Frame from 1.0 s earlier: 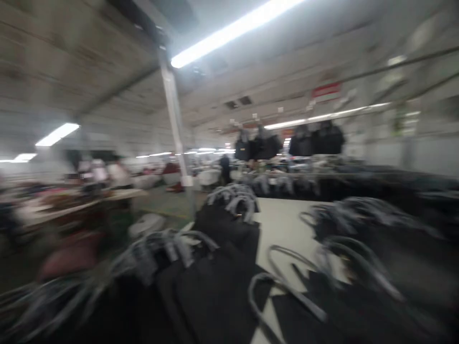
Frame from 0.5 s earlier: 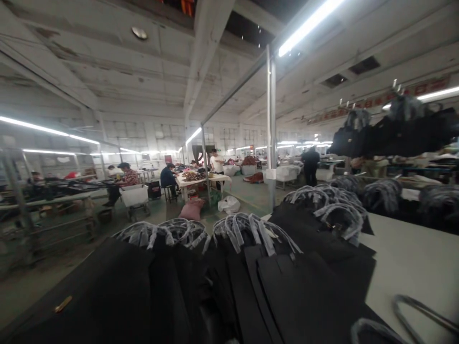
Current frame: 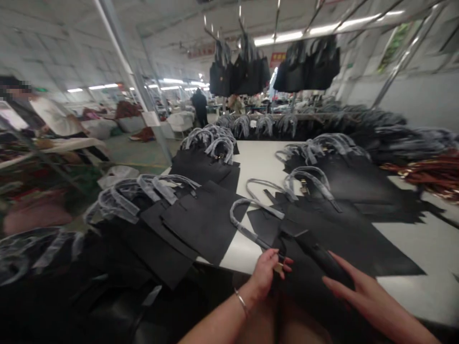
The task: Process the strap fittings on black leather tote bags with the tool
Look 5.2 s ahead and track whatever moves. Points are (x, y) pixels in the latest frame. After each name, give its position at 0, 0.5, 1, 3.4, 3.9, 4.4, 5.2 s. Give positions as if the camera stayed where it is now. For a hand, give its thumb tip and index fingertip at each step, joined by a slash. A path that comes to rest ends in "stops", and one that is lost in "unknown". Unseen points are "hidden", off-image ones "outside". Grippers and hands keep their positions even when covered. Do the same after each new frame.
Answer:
black handheld tool with hose: (323, 260) (310, 264) (322, 271) hidden hidden hidden (289, 235)
black leather tote panel with gold clasp: (298, 287) (298, 289) (299, 288) (209, 219) stops
black leather tote panel with strap: (267, 225) (267, 225) (267, 225) hidden hidden (273, 247) (268, 250)
left hand: (281, 252)/(284, 254) (280, 252)/(283, 253) (293, 267)/(286, 257) unknown
right hand: (327, 275)/(325, 252) (314, 283)/(308, 259) (324, 287)/(320, 261) unknown

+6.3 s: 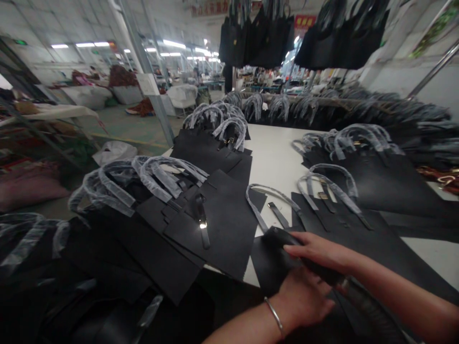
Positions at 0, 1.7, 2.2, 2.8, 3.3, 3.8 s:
black handheld tool with hose: (301, 252) hidden (446, 308) (440, 278) (436, 267) (388, 288)
black leather tote panel with strap: (287, 272) (290, 259) stops
black leather tote panel with gold clasp: (355, 239) (337, 287) (340, 308) (350, 306) (346, 297) (321, 299)
left hand: (339, 304)/(337, 281) (305, 241)/(310, 239) (358, 283)/(364, 274) (357, 283)/(365, 274) (345, 272)/(356, 269) (321, 228)/(324, 217)

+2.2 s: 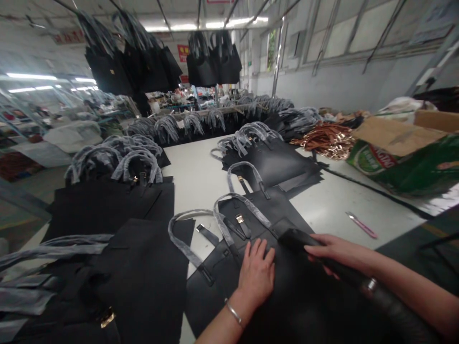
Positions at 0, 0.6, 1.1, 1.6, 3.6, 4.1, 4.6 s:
black handheld tool with hose: (312, 248) (303, 228) (302, 218) (285, 257) hidden (278, 243) (270, 283)
black leather tote panel with gold clasp: (287, 282) (289, 274) (284, 269) (272, 284) (252, 304) (258, 303) (272, 313)
left hand: (275, 263)/(277, 250) (274, 264)/(276, 250) (264, 260)/(270, 251) (243, 226)/(243, 215) (263, 286)/(258, 281) (236, 269)/(233, 263) (245, 272)/(248, 269)
right hand: (301, 247)/(304, 249) (289, 224)/(296, 228) (289, 211)/(294, 216) (281, 262)/(275, 249) unknown

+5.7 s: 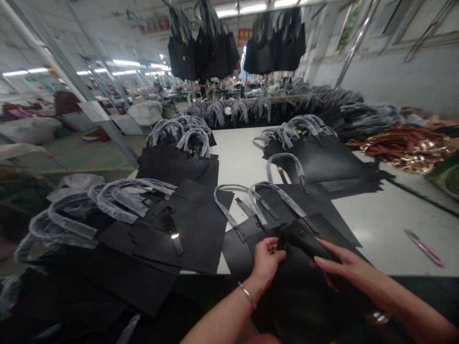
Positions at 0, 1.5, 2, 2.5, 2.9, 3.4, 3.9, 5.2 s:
black handheld tool with hose: (312, 248) outside (386, 292) (314, 260) (297, 239) (291, 234) (276, 248) hidden
black leather tote panel with gold clasp: (301, 277) (320, 244) (292, 264) (288, 271) (285, 264) (284, 261) (283, 269) (279, 254)
left hand: (289, 256)/(283, 242) (308, 200)/(313, 195) (248, 230)/(261, 228) (207, 195)/(209, 191) (251, 235)/(256, 235) (249, 234)/(256, 233) (248, 232)/(254, 232) (218, 224)/(213, 211)
right hand: (312, 260)/(305, 240) outside unknown

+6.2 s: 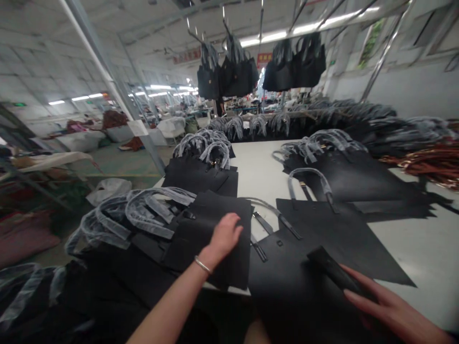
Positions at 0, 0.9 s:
black handheld tool with hose: (337, 273) (330, 251)
black leather tote panel with strap: (294, 282) (307, 280)
left hand: (238, 226)/(240, 220) (281, 263)/(267, 238)
right hand: (344, 288)/(339, 269) (329, 254)/(322, 242)

